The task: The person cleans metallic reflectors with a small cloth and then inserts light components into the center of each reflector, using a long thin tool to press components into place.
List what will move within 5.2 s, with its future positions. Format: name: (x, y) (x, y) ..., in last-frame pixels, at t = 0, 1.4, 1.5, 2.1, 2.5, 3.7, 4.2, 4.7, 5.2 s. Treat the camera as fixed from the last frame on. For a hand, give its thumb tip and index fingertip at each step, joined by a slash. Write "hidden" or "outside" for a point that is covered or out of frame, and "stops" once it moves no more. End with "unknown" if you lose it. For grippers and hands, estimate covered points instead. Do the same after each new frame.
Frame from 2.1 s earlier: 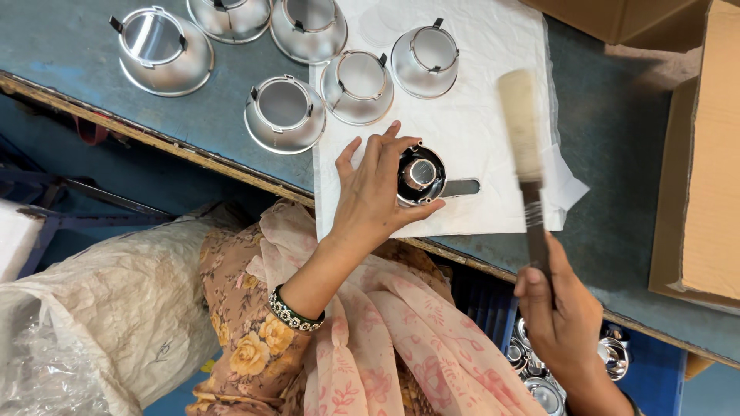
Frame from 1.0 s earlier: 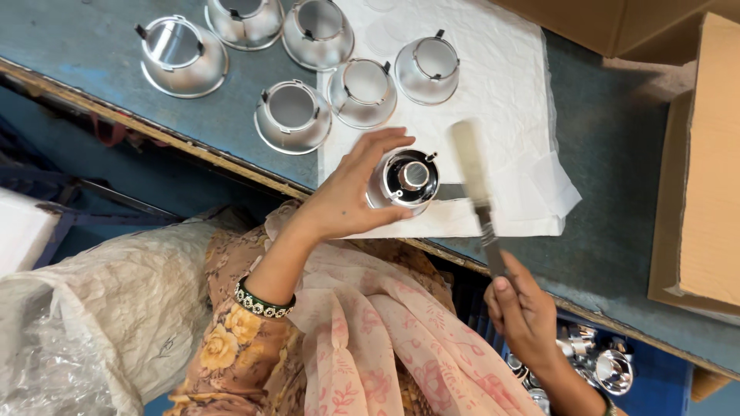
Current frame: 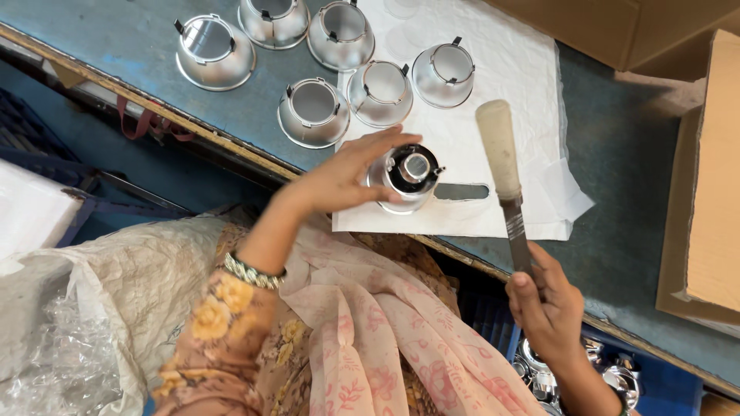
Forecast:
metal file with cream handle: (511, 206) (505, 182) (497, 197) (460, 191) (527, 196) (450, 210) (529, 188) (474, 205) (507, 208)
silver reflector with fitted chrome insert: (406, 176) (411, 161) (418, 149) (416, 168) (421, 171) (392, 160) (421, 172) (424, 175) (418, 174)
left hand: (401, 204)/(416, 137) (439, 191)/(406, 118) (448, 181)/(406, 109) (439, 196)/(405, 121) (443, 202)/(414, 135) (429, 190)/(382, 121) (442, 202)/(415, 138) (444, 205)/(418, 142) (422, 215)/(399, 111)
right hand: (514, 274)/(519, 239) (509, 248)/(514, 214) (501, 266)/(508, 232) (471, 255)/(471, 219) (502, 270)/(512, 234) (466, 278)/(466, 241) (518, 267)/(534, 225) (512, 266)/(526, 231) (507, 269)/(522, 233)

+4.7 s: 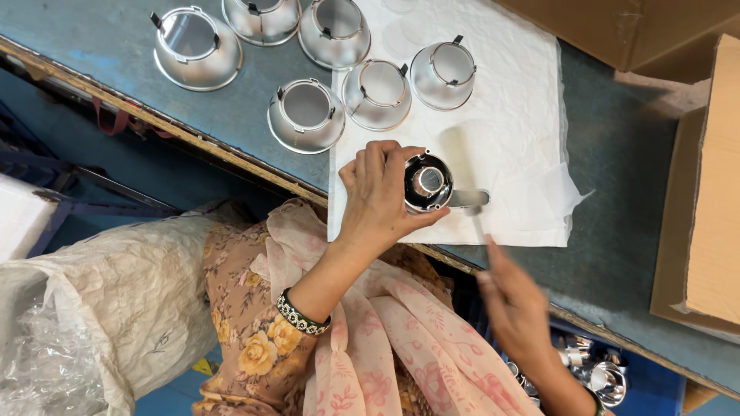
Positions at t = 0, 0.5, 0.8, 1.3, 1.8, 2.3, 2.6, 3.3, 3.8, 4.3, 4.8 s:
metal file with cream handle: (475, 211) (510, 217) (485, 211) (556, 145) (515, 132) (532, 147) (569, 153) (557, 154) (547, 160) stops
silver reflector with fitted chrome insert: (424, 183) (419, 183) (424, 183) (427, 188) outside outside stops
silver cone reflector with black clips: (443, 74) (443, 74) (443, 74) (443, 74) (443, 74) (443, 74) (443, 74) (443, 74) (449, 92) (445, 194) (435, 199)
chrome and black light insert: hidden hidden hidden hidden hidden hidden hidden outside (463, 15) (403, 129) (381, 173)
left hand: (445, 214)/(419, 148) (423, 226)/(400, 117) (439, 224)/(401, 134) (439, 218)/(423, 141) outside outside outside outside (444, 112)/(461, 53) (469, 216)/(424, 159) (398, 207)/(381, 140)
right hand: (513, 276)/(528, 240) (509, 280)/(525, 243) (520, 274)/(527, 237) (529, 208)/(532, 178) (502, 183)/(503, 159) (519, 179)/(516, 161) (548, 179)/(544, 162) (541, 180)/(535, 164) (534, 182)/(528, 167) (543, 182)/(536, 165) (540, 184)/(534, 167)

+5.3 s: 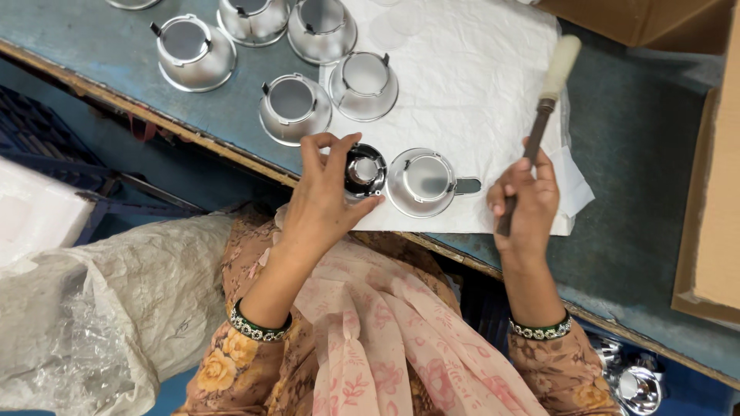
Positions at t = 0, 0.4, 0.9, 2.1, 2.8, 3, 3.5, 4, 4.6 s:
metal file with cream handle: (540, 125) (499, 108) (488, 107) (481, 114) (523, 171) (481, 195) (543, 176) (514, 176) (467, 186)
silver cone reflector with black clips: (421, 181) (424, 184) (421, 175) (428, 172) (423, 160) (426, 162) (423, 163) (412, 170) (410, 169)
chrome and black light insert: (362, 170) (406, 144) (423, 163) (431, 163) (430, 154) (434, 156) (431, 156) (421, 158) (416, 161)
left hand: (378, 200)/(352, 130) (420, 175)/(390, 108) (436, 201)/(423, 119) (449, 200)/(444, 140) (454, 188)/(412, 105) (455, 192)/(413, 107) (451, 190)/(408, 104) (420, 197)/(430, 113) (424, 201)/(405, 109)
right hand: (515, 164)/(522, 143) (448, 194)/(492, 143) (444, 186)/(485, 139) (442, 203)/(484, 149) (537, 250)/(547, 215) (499, 263)/(506, 230) (523, 264)/(536, 228) (505, 244)/(524, 208) (475, 250)/(481, 213)

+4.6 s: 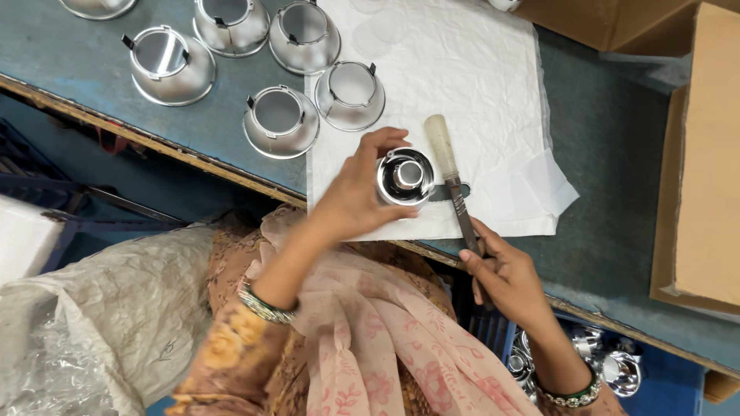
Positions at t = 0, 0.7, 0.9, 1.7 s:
metal file with cream handle: (456, 194) (469, 187) (523, 176) (456, 195)
silver cone reflector with black clips: (402, 186) (398, 184) (397, 184) (376, 180)
chrome and black light insert: (407, 176) (402, 172) (401, 172) (387, 165)
left hand: (416, 214)/(394, 125) (419, 203)/(387, 139) (419, 203)/(388, 139) (387, 205)/(376, 114)
right hand: (466, 257)/(469, 220) (487, 259)/(494, 212) (493, 251)/(505, 207) (478, 259)/(484, 224)

